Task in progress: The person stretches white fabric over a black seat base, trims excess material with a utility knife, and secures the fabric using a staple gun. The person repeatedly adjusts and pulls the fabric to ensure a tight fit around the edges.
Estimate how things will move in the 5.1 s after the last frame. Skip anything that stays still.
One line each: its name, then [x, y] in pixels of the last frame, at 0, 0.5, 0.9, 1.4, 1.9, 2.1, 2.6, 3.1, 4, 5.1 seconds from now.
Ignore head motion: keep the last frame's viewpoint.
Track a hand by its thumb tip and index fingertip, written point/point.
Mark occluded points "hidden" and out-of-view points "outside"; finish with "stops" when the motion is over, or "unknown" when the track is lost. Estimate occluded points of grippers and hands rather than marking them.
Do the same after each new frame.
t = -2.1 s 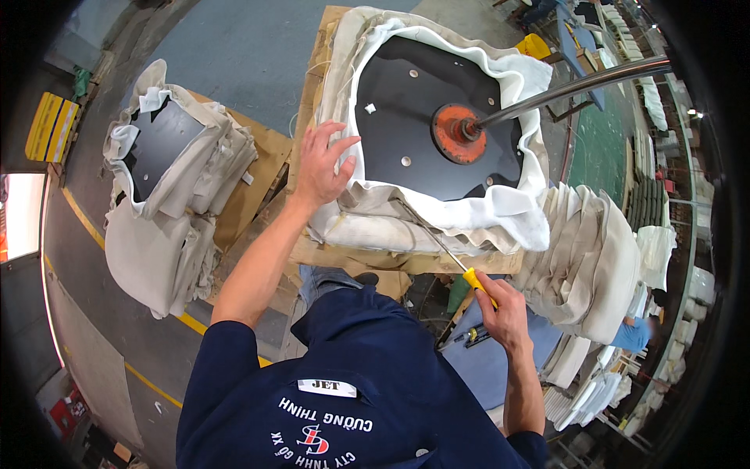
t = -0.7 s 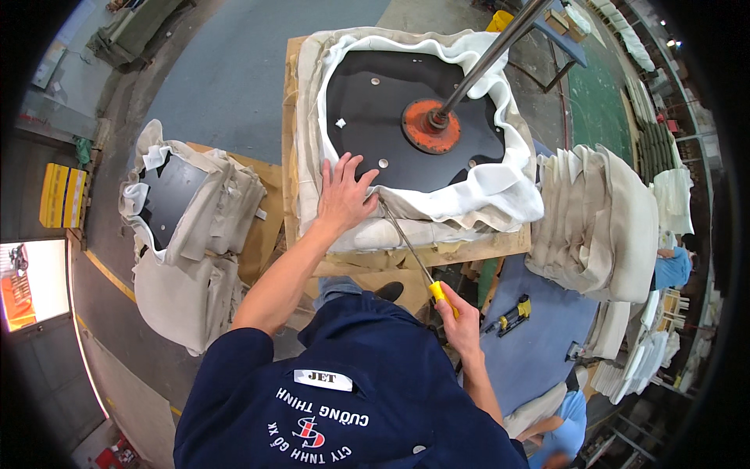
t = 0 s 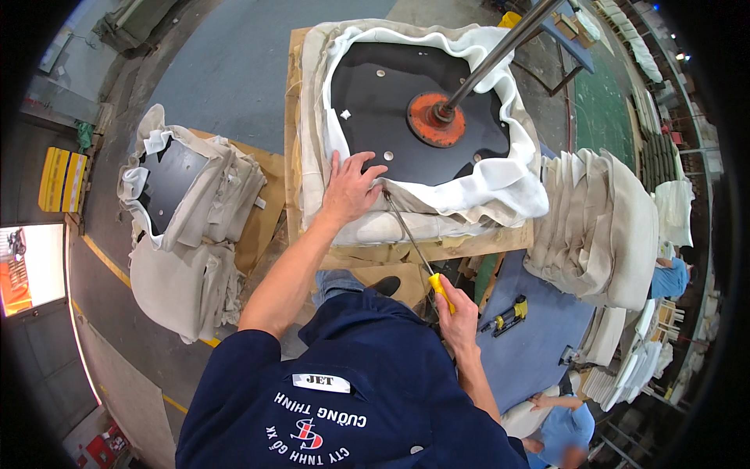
long yellow-handled screwdriver: [425, 263] [419, 264] [416, 263] [415, 262] [418, 269] [418, 271] [420, 281] [420, 286] [424, 284] [463, 300]
cardboard-covered wooden turntable: [404, 252] [404, 252] [404, 252] [404, 252] [427, 248] [433, 248] [451, 248] [459, 246] [469, 247] [469, 247]
left hand: [376, 188]/[382, 168] [377, 188]/[383, 173] [376, 186]/[381, 173] [371, 182]/[377, 170] [377, 189]/[383, 176] [381, 192]/[387, 180] [394, 202]/[398, 191] [398, 206]/[403, 196] [397, 202]/[399, 194] [397, 207]/[399, 182]
right hand: [438, 296]/[442, 277] [434, 295]/[431, 280] [436, 289]/[426, 278] [431, 294]/[429, 279] [433, 302]/[433, 286] [435, 304]/[434, 289] [436, 315]/[433, 301] [431, 321]/[429, 307] [434, 323]/[429, 298] [440, 314]/[446, 306]

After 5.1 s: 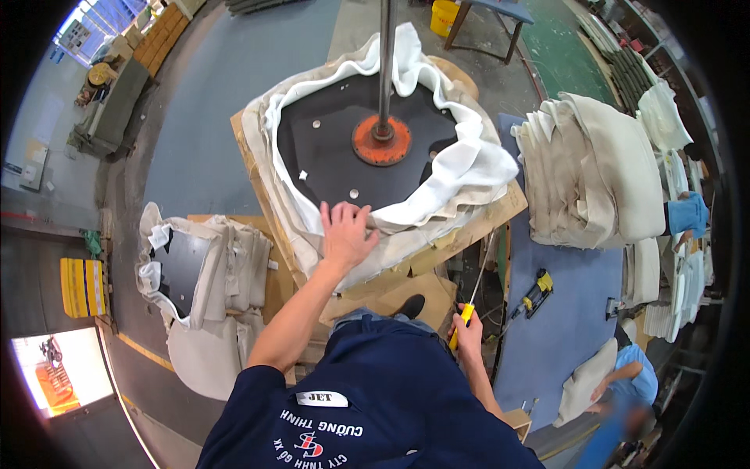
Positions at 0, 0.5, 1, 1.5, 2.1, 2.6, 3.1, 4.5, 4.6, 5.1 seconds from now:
black seat base with white and beige fabric cover: [366, 152] [369, 146] [367, 151] [361, 152] [368, 152] [356, 161] [349, 158] [356, 157] [359, 155] [372, 153]
long yellow-handled screwdriver: [473, 295] [465, 287] [472, 257] [411, 263] [459, 212] [386, 159] [374, 199] [425, 222] [422, 211] [432, 250]
left hand: [373, 232]/[367, 209] [411, 218]/[398, 205] [363, 244]/[355, 213] [366, 231]/[361, 219] [377, 265]/[376, 250] [380, 264]/[381, 250] [380, 262]/[381, 252] [379, 263]/[380, 255] [378, 264]/[379, 255] [358, 262]/[361, 247]
right hand: [454, 316]/[458, 307] [450, 313]/[453, 311] [455, 290]/[466, 270] [414, 302]/[421, 279] [443, 256]/[443, 241] [353, 213]/[359, 199] [347, 221]/[351, 213] [374, 228]/[374, 213] [380, 227]/[382, 215] [444, 243]/[438, 234]

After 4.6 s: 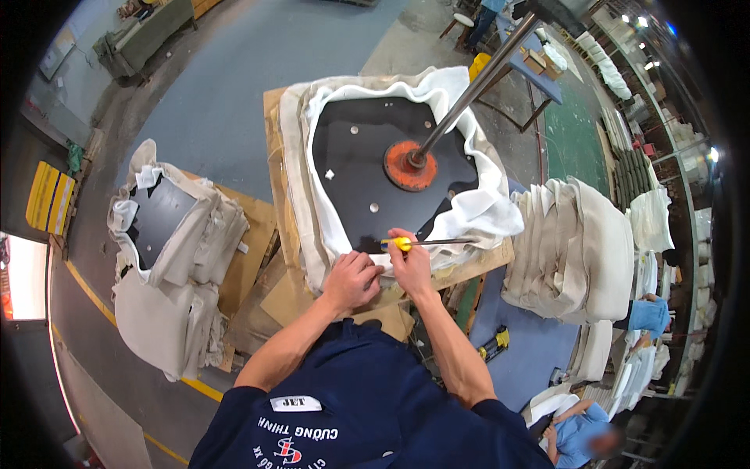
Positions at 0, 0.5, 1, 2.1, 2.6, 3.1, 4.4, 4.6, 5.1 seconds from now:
long yellow-handled screwdriver: [422, 243] [423, 282] [427, 307] hidden [474, 132] stops
cardboard-covered wooden turntable: [451, 274] [451, 274] [451, 274] [451, 274] [461, 266] [480, 253] [490, 234] stops
left hand: [376, 279]/[379, 271] [357, 271]/[366, 258] [329, 248]/[325, 226] [337, 255]/[336, 237] [365, 276]/[360, 256] [339, 253]/[350, 216] [317, 251]/[314, 240] [320, 250]/[314, 241] [345, 259]/[345, 248]
right hand: [390, 245]/[393, 235] [439, 277]/[435, 268] [413, 314]/[411, 320] [460, 260]/[474, 246] [423, 307]/[436, 293] [390, 270]/[397, 248] [447, 276]/[448, 271] [447, 276]/[447, 270] [447, 273]/[448, 264]

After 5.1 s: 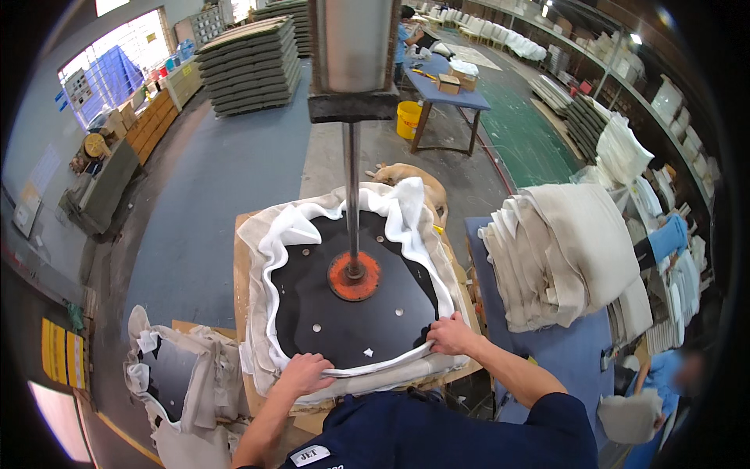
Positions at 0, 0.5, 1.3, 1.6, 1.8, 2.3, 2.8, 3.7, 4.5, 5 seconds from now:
black seat base with white and beige fabric cover: [349, 291] [367, 293] [352, 277] [354, 279] [355, 286] [378, 296] [360, 296] stops
yellow and black staple gun: [530, 361] [530, 361] [537, 369] [536, 367] [533, 364] [508, 385] [472, 344] [449, 312] [446, 296] [457, 347]
left hand: [332, 380]/[329, 370] [382, 370]/[381, 359] [343, 333]/[338, 331] [348, 333]/[342, 332] [345, 345]/[344, 347] [391, 394]/[385, 376] [424, 329]/[415, 325] [420, 328]/[413, 324] [411, 323]/[413, 314] [382, 350]/[375, 336]
right hand: [434, 351]/[432, 343] [462, 356]/[461, 350] [504, 393]/[514, 390] [505, 379]/[524, 377] [505, 378]/[524, 375] [492, 396]/[491, 396] [455, 361]/[456, 353] [440, 341]/[441, 334] [436, 331]/[437, 317] [435, 371]/[437, 340]

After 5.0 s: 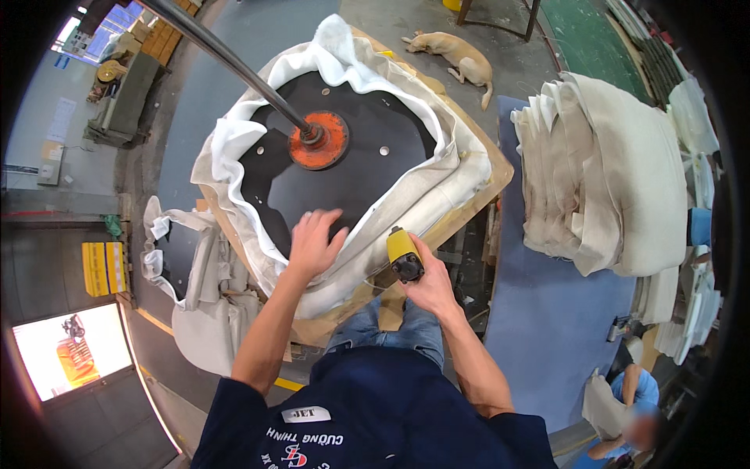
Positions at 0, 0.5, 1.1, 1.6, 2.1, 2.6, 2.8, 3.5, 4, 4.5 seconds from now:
yellow and black staple gun: [404, 256] [405, 270] [399, 259] [381, 248] [443, 225] [455, 228] [454, 227] [424, 201] [425, 190] [416, 203]
left hand: [343, 234]/[338, 216] [367, 265]/[352, 255] [359, 240]/[353, 237] [361, 240]/[352, 234] [341, 237]/[337, 230] [399, 253]/[417, 224] [399, 248]/[418, 219] [404, 243]/[415, 214] [390, 257]/[407, 222] [393, 249]/[407, 217]
right hand: [400, 273]/[410, 234] [394, 288]/[402, 255] [388, 275]/[386, 263] [371, 263]/[374, 247] [430, 239]/[428, 227] [439, 240]/[441, 225] [439, 237]/[439, 227] [414, 215]/[415, 212] [416, 208]/[418, 208] [406, 217]/[407, 214]

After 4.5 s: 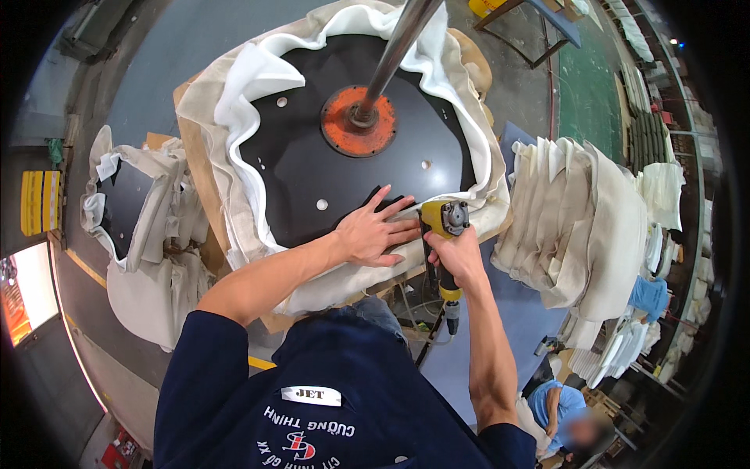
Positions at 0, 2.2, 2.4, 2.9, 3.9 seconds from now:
yellow and black staple gun: [443, 224] [431, 225] [424, 223] [417, 231] [430, 313]
cardboard-covered wooden turntable: [202, 182] [202, 182] [202, 182] [202, 182] [234, 245]
left hand: [401, 260]/[420, 230] [386, 279]/[397, 244] [388, 272]/[397, 238] [389, 272]/[395, 240] [373, 270]/[385, 238]
right hand: [430, 235]/[429, 231] [413, 248]/[411, 245] [408, 244]/[406, 241] [398, 252]/[398, 250] [422, 324]/[441, 299]

